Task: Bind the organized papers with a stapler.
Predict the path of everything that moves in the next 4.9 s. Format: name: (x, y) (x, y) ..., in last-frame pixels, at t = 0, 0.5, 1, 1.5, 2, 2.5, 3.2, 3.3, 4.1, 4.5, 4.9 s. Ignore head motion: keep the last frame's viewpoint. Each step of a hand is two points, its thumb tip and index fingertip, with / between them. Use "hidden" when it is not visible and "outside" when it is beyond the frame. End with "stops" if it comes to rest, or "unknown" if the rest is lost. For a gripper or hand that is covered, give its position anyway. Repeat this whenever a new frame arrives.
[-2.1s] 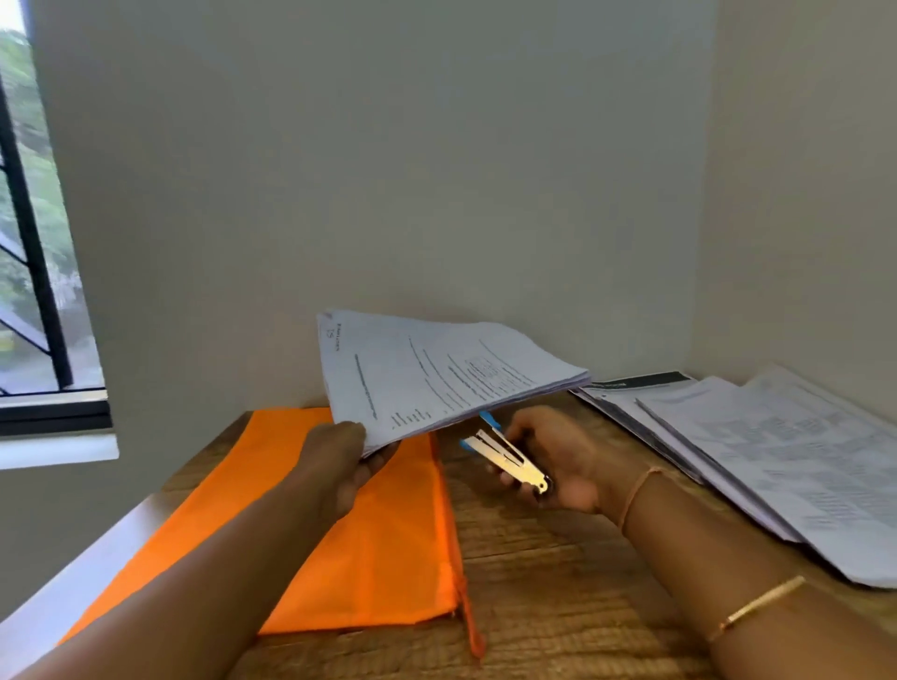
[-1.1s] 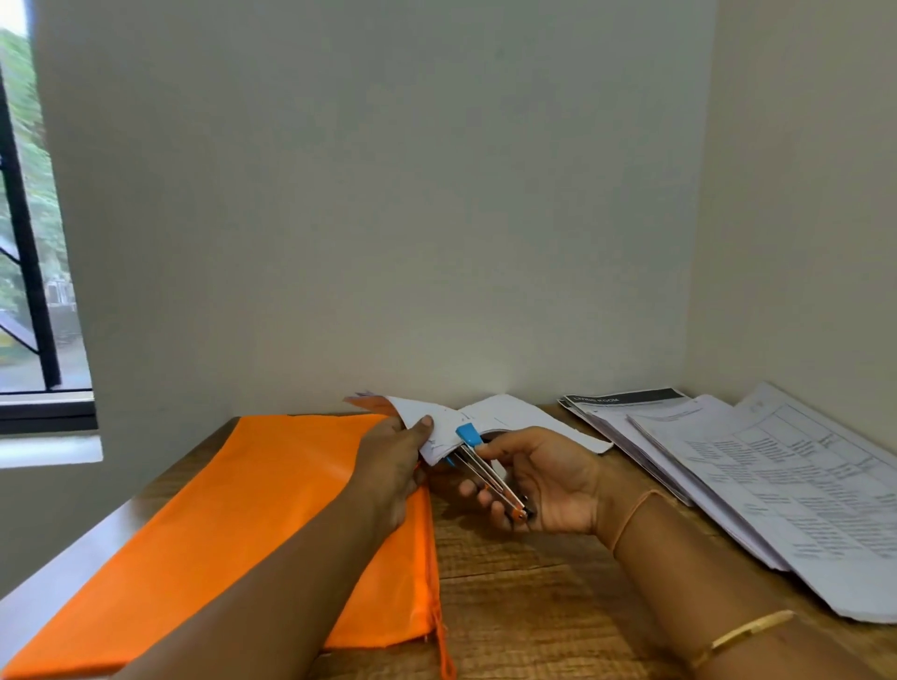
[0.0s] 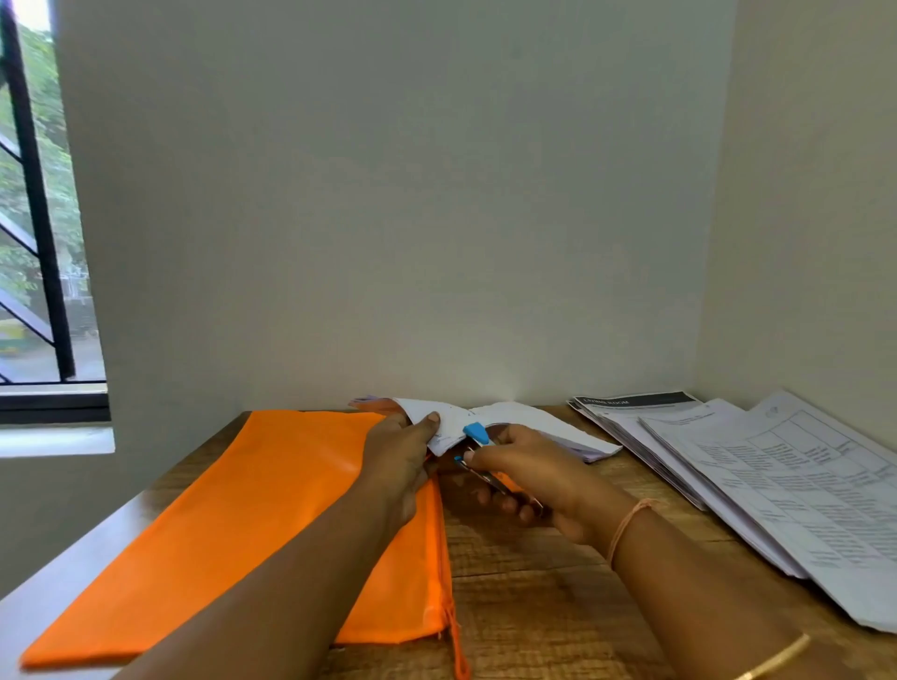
blue and silver stapler: (493, 467) (500, 451) (500, 441) (491, 456) (492, 466) (492, 456) (492, 455) (493, 455) (491, 460) (490, 460) (490, 469)
stack of white printed forms: (498, 422) (495, 420) (453, 424) (504, 419) stops
left hand: (437, 416)/(440, 410) (434, 410)/(436, 409) (433, 408)/(435, 415) (448, 411)/(453, 403) (448, 411)/(455, 400) (447, 406)/(447, 400) (456, 413)/(481, 432) (456, 414)/(487, 435) (462, 419)/(485, 430) (460, 417)/(482, 426) (479, 399)/(494, 436)
right hand: (466, 447)/(470, 446) (478, 426)/(461, 444) (483, 412)/(471, 432) (480, 424)/(476, 438) (475, 431)/(458, 467) (473, 426)/(464, 451) (473, 423)/(465, 449) (475, 423)/(464, 450) (473, 425)/(458, 453) stops

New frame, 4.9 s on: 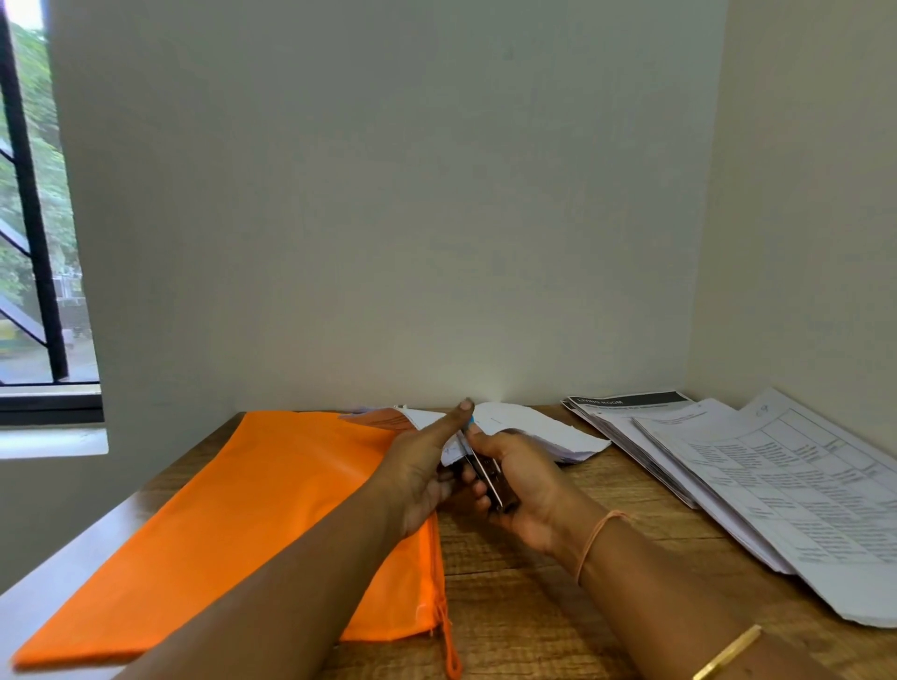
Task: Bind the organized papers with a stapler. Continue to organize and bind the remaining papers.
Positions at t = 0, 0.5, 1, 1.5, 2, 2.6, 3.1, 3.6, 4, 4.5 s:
blue and silver stapler: (484, 468) (481, 472) (508, 487) (504, 528) stops
stack of white printed forms: (498, 421) (494, 425) (474, 425) (448, 437) (463, 404) (464, 429) (538, 412) (535, 459) (497, 465) (515, 468)
orange zipper pouch: (262, 523) (262, 523) (262, 523) (262, 523) (262, 523) (262, 523) (262, 523) (233, 522) (212, 514) (228, 516)
left hand: (473, 399)/(488, 436) (470, 412)/(478, 436) (424, 431)/(431, 423) (393, 437)/(387, 407) (395, 378)/(402, 374) (414, 445)/(420, 403) (423, 388)/(440, 391) (411, 489)/(409, 474) (387, 482)/(392, 473) (425, 440)/(428, 416)
right hand: (466, 427)/(451, 454) (464, 435)/(450, 466) (476, 470)/(487, 486) (486, 440)/(492, 446) (535, 423)/(529, 418) (517, 413)/(523, 408) (593, 422)/(591, 408) (594, 451)/(595, 428) (549, 455)/(568, 429) (560, 437)/(579, 434)

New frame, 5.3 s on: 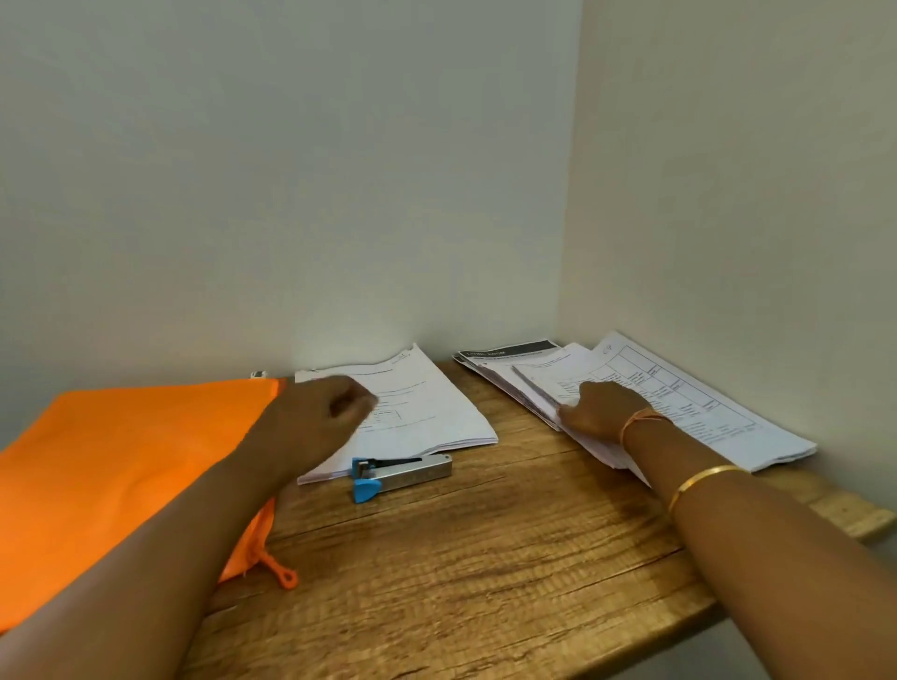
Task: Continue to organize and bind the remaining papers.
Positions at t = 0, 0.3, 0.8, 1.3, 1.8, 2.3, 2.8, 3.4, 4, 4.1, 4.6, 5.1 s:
blue and silver stapler: (401, 475) (407, 471) (290, 402) (223, 424) (188, 436) (188, 436) (188, 436) (188, 436) (188, 436) (188, 436) (188, 436) hidden
stack of printed task sheets: (666, 407) (666, 407) (656, 410) (652, 414) (656, 410) (524, 429) (422, 472) (431, 441) (393, 405) (393, 407) (378, 512) (294, 403)
sheet printed with a table: hidden hidden hidden hidden hidden hidden (423, 466) (428, 435) (390, 392) (390, 396) (395, 388) (448, 419)
left hand: (373, 393)/(376, 398) (406, 494)/(399, 459) (308, 371)/(294, 378) (218, 421)/(197, 416) (266, 389)/(252, 366) (359, 369)/(366, 396) (356, 429)/(357, 420) (354, 429)/(343, 387) (317, 380)/(304, 370) (316, 381)/(302, 372) (291, 374)/(300, 380) (210, 365)/(213, 368)
right hand: (558, 403)/(580, 396) (560, 403)/(574, 397) (552, 411)/(564, 402) (559, 410)/(563, 400) (579, 380)/(573, 381) (419, 392)/(412, 386) (387, 381)/(390, 392) (485, 380)/(487, 369) (452, 357)/(459, 357) (453, 358)/(456, 359) (467, 356)/(464, 377) (491, 385)/(483, 378)

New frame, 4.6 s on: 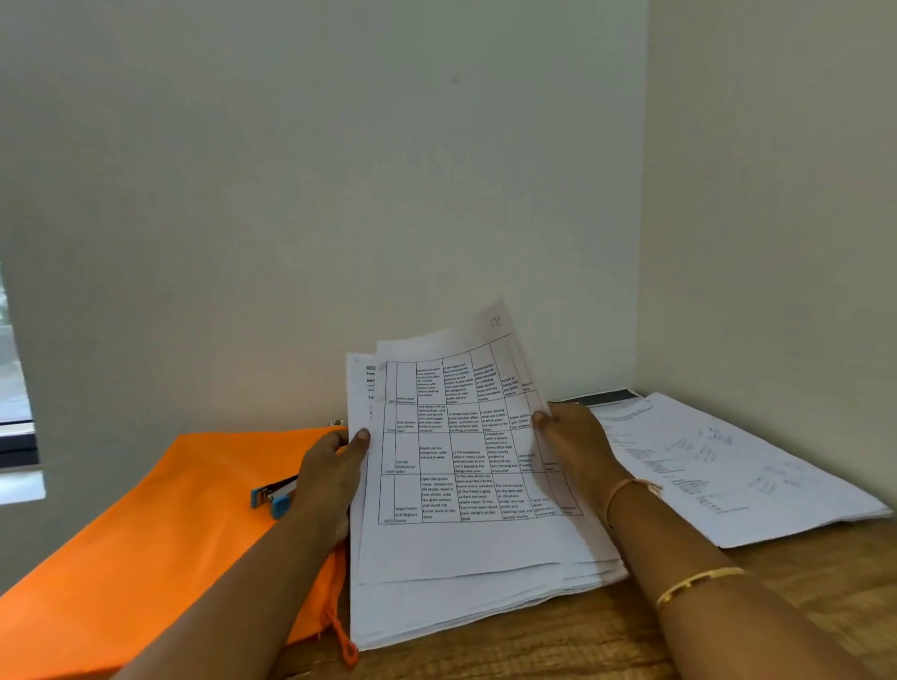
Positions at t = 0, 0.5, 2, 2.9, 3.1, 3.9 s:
stack of printed task sheets: (448, 589) (369, 463) (411, 460) (352, 432) (355, 420) (302, 402)
sheet printed with a table: (465, 451) (519, 483) (478, 618) stops
text sheet with gray header: hidden (369, 457) (408, 451) (451, 402) (495, 428) (513, 495)
black-banded sheet numbered 2644: hidden hidden hidden (355, 410) (354, 416) (301, 398)
left hand: (367, 428)/(375, 434) (297, 418)/(300, 420) (317, 403)/(323, 405) (331, 398)/(346, 400) (287, 408)/(300, 408) (225, 429)/(234, 425)
right hand: (538, 411)/(536, 433) (565, 442)/(556, 434) (488, 429)/(491, 437) (550, 401)/(532, 408) (580, 424)/(562, 420) (570, 449)/(578, 425)

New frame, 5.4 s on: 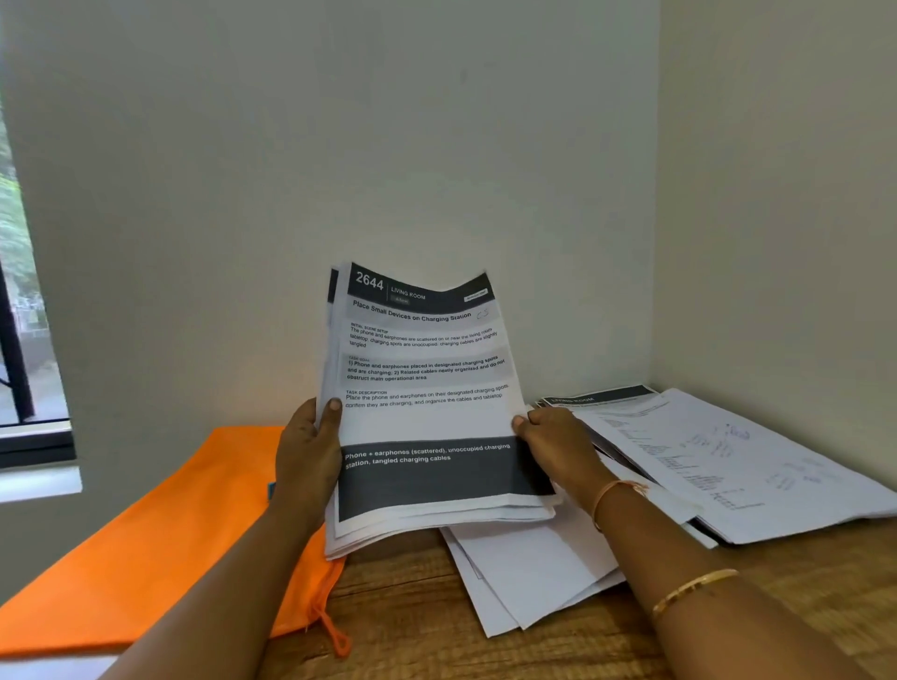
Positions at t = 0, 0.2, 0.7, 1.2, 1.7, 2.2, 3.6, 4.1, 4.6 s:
stack of printed task sheets: (425, 407) (349, 414) (303, 401) (373, 399) (413, 401) (424, 407) (360, 408) (408, 414) (419, 414)
black-banded sheet numbered 2644: (428, 397) (454, 392) (544, 462) (530, 499) (537, 539) (537, 539) hidden hidden hidden
sheet with thin black bands: hidden (348, 393) (301, 394) (374, 392) (413, 393) (425, 398) (522, 496) (519, 541) (519, 541)
black-banded sheet numbered 3639: hidden hidden hidden hidden hidden hidden (360, 401) (409, 410) (423, 408)
left hand: (335, 396)/(348, 397) (318, 395)/(330, 399) (232, 430)/(248, 432) (282, 403)/(292, 405) (326, 391)/(340, 391) (329, 390)/(341, 393) (271, 409)/(283, 420) (319, 394)/(329, 401) (328, 386)/(343, 397)
right hand: (521, 416)/(535, 444) (549, 407)/(542, 432) (617, 426)/(614, 422) (578, 460)/(595, 435) (492, 408)/(497, 420) (512, 413)/(506, 421) (583, 446)/(592, 433) (498, 403)/(502, 429) (515, 418)/(516, 430)

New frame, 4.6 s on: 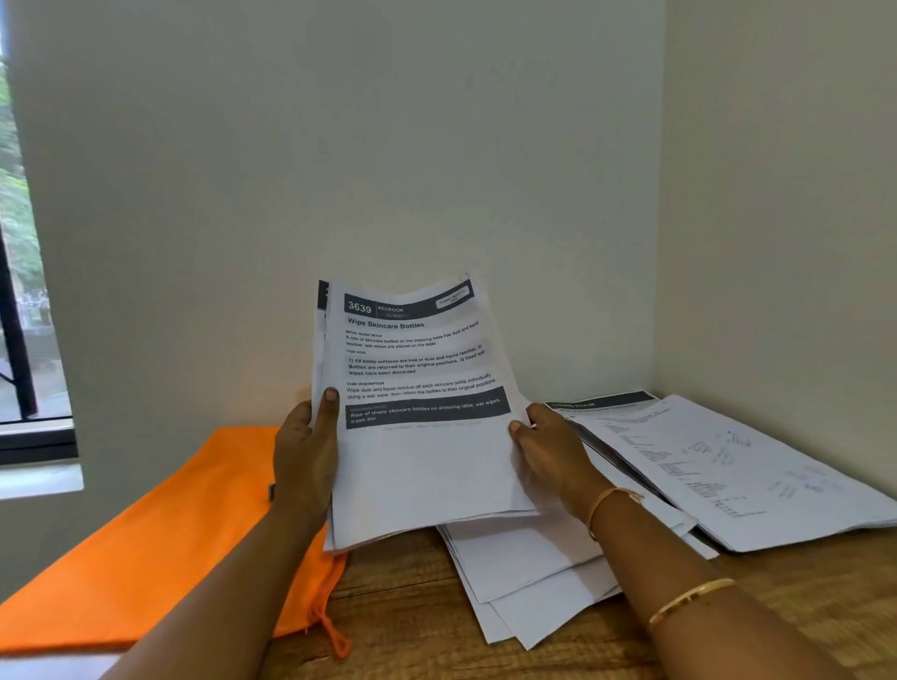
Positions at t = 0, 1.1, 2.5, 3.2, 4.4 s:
stack of printed task sheets: (421, 416) (319, 399) (430, 415) (418, 433) (418, 447)
black-banded sheet numbered 3639: (425, 411) (545, 446) hidden (537, 475) (537, 475)
sheet with wide black footer: hidden hidden (338, 299) (454, 332) (480, 384)
left hand: (330, 387)/(345, 399) (246, 428)/(260, 438) (356, 397)/(353, 397) (347, 404)/(322, 378) (346, 434)/(339, 423)
right hand: (517, 422)/(517, 434) (599, 445)/(602, 441) (519, 415)/(537, 435) (524, 419)/(493, 419) (516, 437)/(513, 448)

